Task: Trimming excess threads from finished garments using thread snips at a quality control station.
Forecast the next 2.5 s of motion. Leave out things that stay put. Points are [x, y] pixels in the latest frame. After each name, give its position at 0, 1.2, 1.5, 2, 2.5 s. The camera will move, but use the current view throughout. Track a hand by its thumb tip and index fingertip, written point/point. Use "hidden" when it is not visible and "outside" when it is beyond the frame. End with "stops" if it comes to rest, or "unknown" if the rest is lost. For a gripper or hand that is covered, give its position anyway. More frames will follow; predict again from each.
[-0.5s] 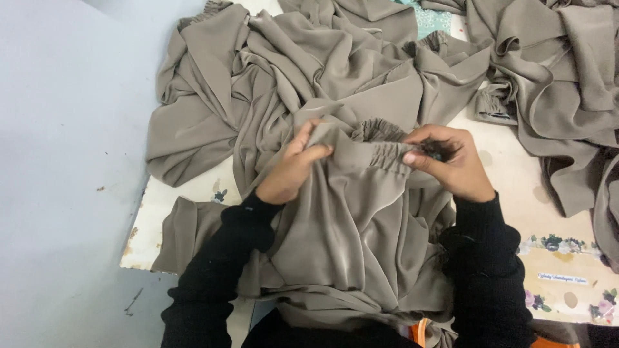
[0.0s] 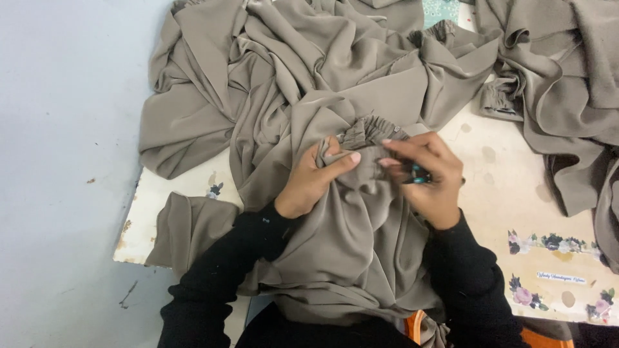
teal and black thread snips: [419, 175] [386, 170] [388, 168] [399, 205] [381, 177]
left hand: [357, 154]/[329, 158] [342, 158]/[316, 160] [348, 164]/[320, 165] [340, 151]/[316, 154] [339, 153]/[317, 154]
right hand: [382, 154]/[385, 146] [376, 169]/[380, 164] [378, 165]/[382, 158] [377, 203]/[372, 201] [368, 175]/[372, 169]

